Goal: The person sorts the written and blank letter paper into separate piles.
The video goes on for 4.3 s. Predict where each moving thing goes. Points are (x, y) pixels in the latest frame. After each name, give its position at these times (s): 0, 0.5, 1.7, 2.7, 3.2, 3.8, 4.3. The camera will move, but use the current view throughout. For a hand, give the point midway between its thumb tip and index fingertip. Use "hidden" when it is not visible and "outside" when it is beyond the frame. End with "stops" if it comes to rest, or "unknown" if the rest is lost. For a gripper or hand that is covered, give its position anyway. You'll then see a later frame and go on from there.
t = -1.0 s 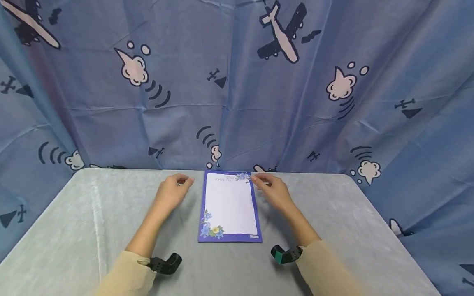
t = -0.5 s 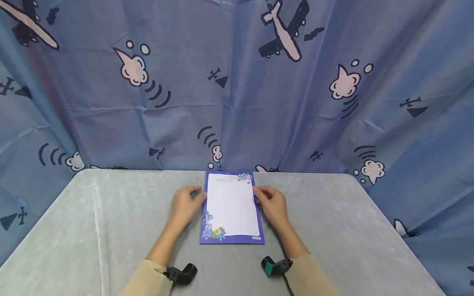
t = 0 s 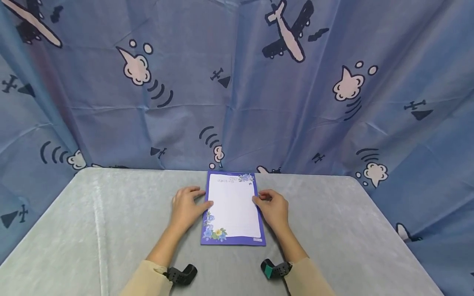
purple-bordered written letter paper: (233, 206) (232, 207) (234, 206) (234, 202) (241, 199) (253, 190) (276, 185)
left hand: (216, 197) (217, 197) (219, 198) (218, 193) (223, 187) (231, 178) (255, 174)
right hand: (264, 196) (262, 196) (264, 196) (266, 193) (275, 183) (287, 176) (311, 171)

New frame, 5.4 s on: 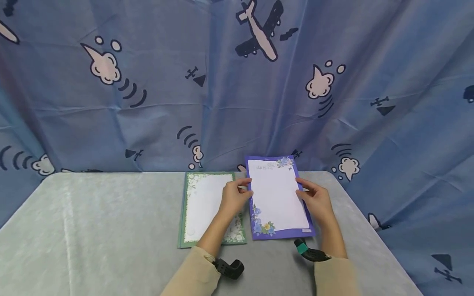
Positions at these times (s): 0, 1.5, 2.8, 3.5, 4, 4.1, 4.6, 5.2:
purple-bordered written letter paper: (276, 197) (270, 203) stops
left hand: (260, 185) (256, 195) (249, 193) (207, 192) (199, 192) (199, 191) (196, 195) (197, 198)
right hand: (305, 184) (295, 192) (288, 181) (259, 183) (250, 186) (248, 186) (241, 193) (238, 198)

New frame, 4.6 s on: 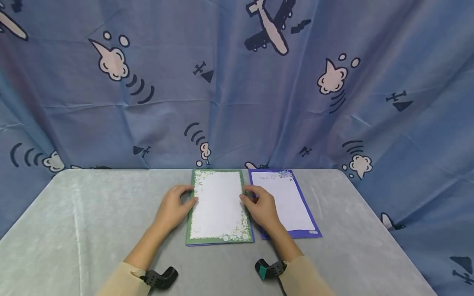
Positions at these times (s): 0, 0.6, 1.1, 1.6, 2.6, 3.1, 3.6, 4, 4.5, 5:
green-bordered blank letter paper: (218, 205) (218, 205) (218, 205) (218, 203) (219, 201) (219, 193) (219, 188) (211, 184) (185, 179) (165, 182)
left hand: (204, 193) (205, 196) (206, 198) (206, 199) (204, 195) (203, 188) (201, 182) (193, 176) (167, 171) (146, 173)
right hand: (249, 191) (246, 196) (246, 197) (246, 198) (251, 191) (250, 186) (254, 180) (250, 176) (225, 170) (205, 173)

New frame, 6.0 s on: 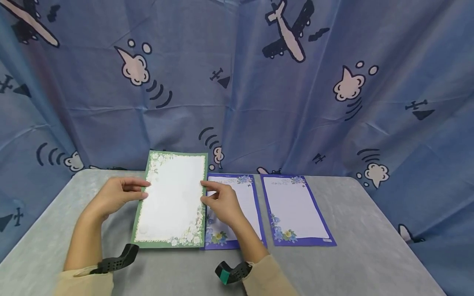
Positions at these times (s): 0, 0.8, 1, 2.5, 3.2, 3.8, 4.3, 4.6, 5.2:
green-bordered blank letter paper: (173, 197) (171, 206) (171, 207) (170, 208) stops
left hand: (159, 189) (158, 199) (157, 200) (158, 201) (157, 201) (162, 188) (183, 183) (198, 187) (210, 193)
right hand: (209, 190) (205, 198) (206, 200) (206, 202) (207, 200) (211, 190) (235, 186) (248, 188) (263, 193)

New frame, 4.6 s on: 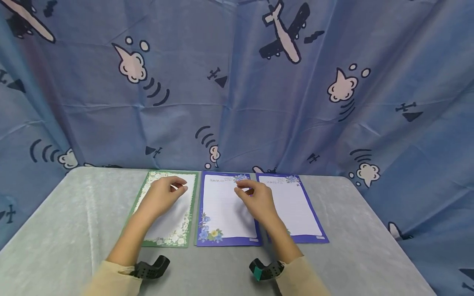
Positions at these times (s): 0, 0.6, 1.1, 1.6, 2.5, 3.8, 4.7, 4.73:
purple-bordered written letter paper: (228, 207) (228, 207) (228, 207) (228, 207) (228, 207) (227, 202) (232, 198) (232, 198)
left hand: (195, 185) (207, 191) (209, 194) (212, 197) (213, 201) (212, 198) (218, 190) (218, 190)
right hand: (244, 186) (258, 191) (260, 194) (260, 196) (258, 197) (256, 194) (262, 190) (263, 189)

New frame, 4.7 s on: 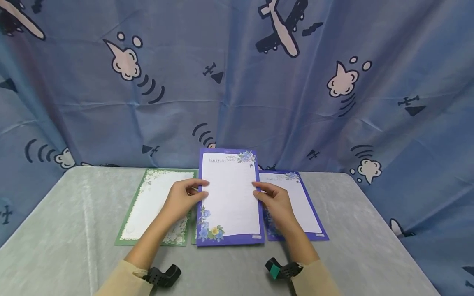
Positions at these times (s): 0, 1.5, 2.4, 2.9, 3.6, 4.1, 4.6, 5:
purple-bordered written letter paper: (230, 197) (293, 180) (292, 198) (289, 206) stops
left hand: (216, 188) (275, 170) (276, 189) (274, 199) (273, 202) (273, 197) (274, 198) (276, 193)
right hand: (261, 187) (329, 170) (324, 187) (317, 193) (317, 196) (316, 196) (315, 196) (311, 187)

